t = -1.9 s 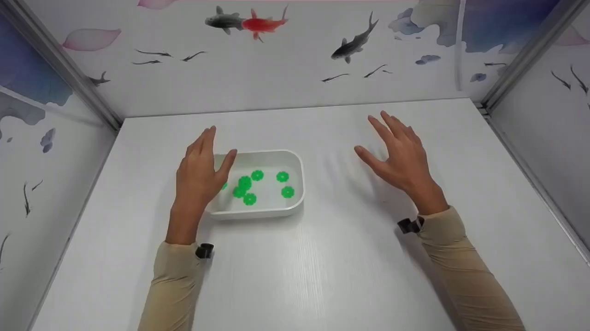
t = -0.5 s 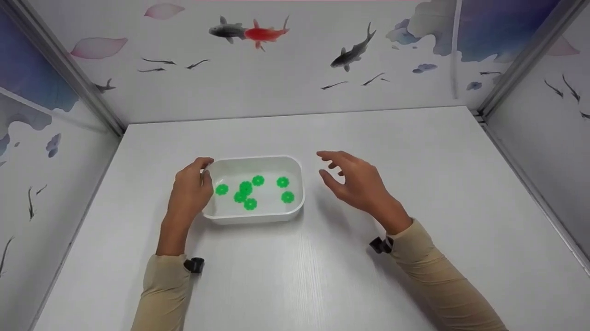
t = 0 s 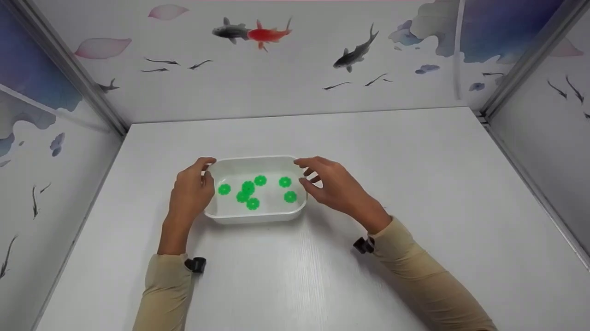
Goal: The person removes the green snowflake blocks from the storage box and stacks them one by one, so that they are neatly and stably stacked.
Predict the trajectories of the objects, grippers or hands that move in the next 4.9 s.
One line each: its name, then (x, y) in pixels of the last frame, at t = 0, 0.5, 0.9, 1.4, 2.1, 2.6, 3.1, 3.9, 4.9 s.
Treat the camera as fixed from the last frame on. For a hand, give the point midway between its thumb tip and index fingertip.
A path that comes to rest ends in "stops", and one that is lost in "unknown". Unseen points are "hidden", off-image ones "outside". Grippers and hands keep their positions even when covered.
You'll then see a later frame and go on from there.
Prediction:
green snowflake block: (290, 197) (290, 197) (290, 197) (290, 197) (286, 195) (284, 195) (284, 189) (300, 179) (325, 188)
right hand: (302, 175) (289, 177) (289, 187) (291, 194) (294, 193) (291, 197) (288, 193) (302, 184) (327, 192)

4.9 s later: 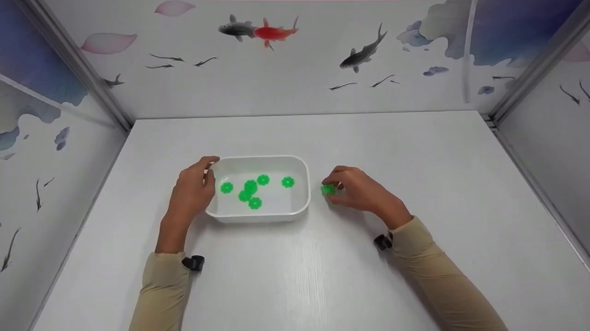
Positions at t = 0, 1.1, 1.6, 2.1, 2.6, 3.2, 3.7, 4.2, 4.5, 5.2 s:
green snowflake block: (255, 203) (255, 203) (255, 203) (255, 203) (255, 203) (254, 203) (254, 202) (256, 201) (257, 198) (267, 186)
right hand: (330, 194) (329, 191) (306, 174) (281, 188) (265, 199) (259, 206) (259, 206) (261, 204) (261, 201) (269, 191)

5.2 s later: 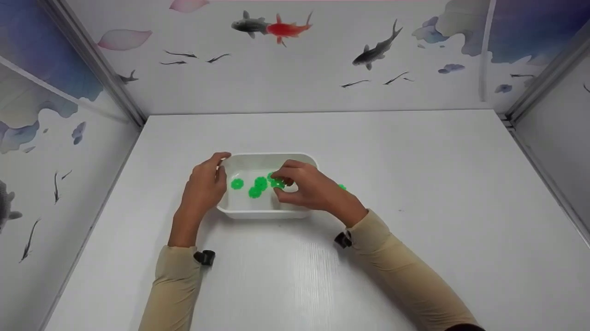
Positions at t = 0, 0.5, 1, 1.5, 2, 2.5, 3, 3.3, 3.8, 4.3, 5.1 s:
green snowflake block: (277, 183) (296, 180) (319, 175) (333, 180) (341, 187) (341, 187) (340, 189) (340, 189) (337, 194) stops
right hand: (280, 188) (299, 185) (321, 181) (334, 185) (342, 192) (341, 192) (341, 194) (340, 193) (319, 172) (293, 182) (300, 183)

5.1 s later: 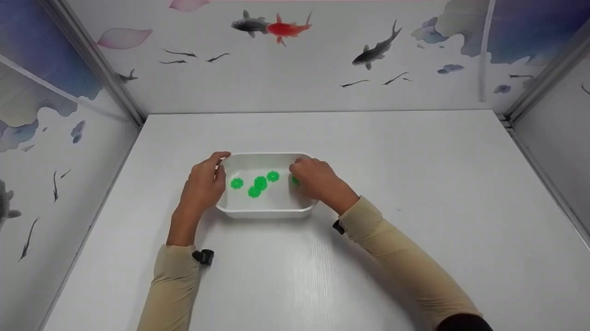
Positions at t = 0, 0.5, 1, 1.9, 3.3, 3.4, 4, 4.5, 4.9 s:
green snowflake block: (296, 180) (297, 181) (296, 182) (293, 182) (318, 173) (323, 175) (342, 180) (343, 185) (339, 187)
right hand: (299, 182) (302, 179) (302, 179) (296, 185) (322, 179) (327, 181) (344, 186) (344, 189) (341, 191)

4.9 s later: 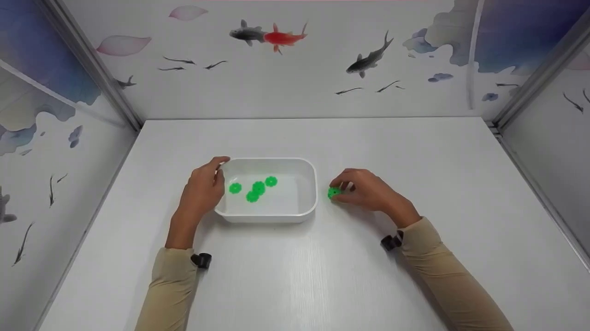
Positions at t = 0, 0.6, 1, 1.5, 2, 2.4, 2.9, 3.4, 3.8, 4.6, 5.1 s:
right hand: (336, 195) (336, 196) (337, 196) (335, 195) (335, 182) (330, 173) (313, 169) (295, 174) (285, 177) (272, 181) (272, 185)

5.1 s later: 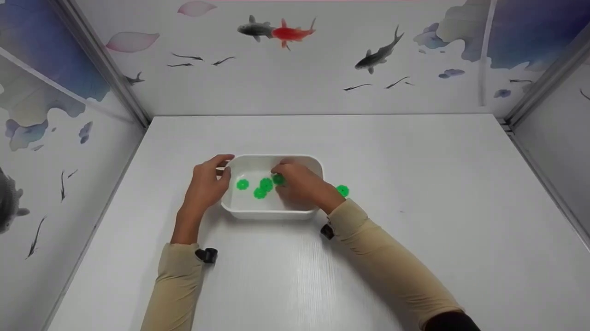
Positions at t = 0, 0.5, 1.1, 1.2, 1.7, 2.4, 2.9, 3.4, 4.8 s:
green snowflake block: (278, 179) (280, 181) (278, 183) (277, 183) (279, 182) (280, 174) (290, 171) (304, 175) (342, 183)
right hand: (279, 181) (281, 182) (282, 185) (283, 185) (282, 183) (282, 177) (292, 175) (306, 179) (343, 187)

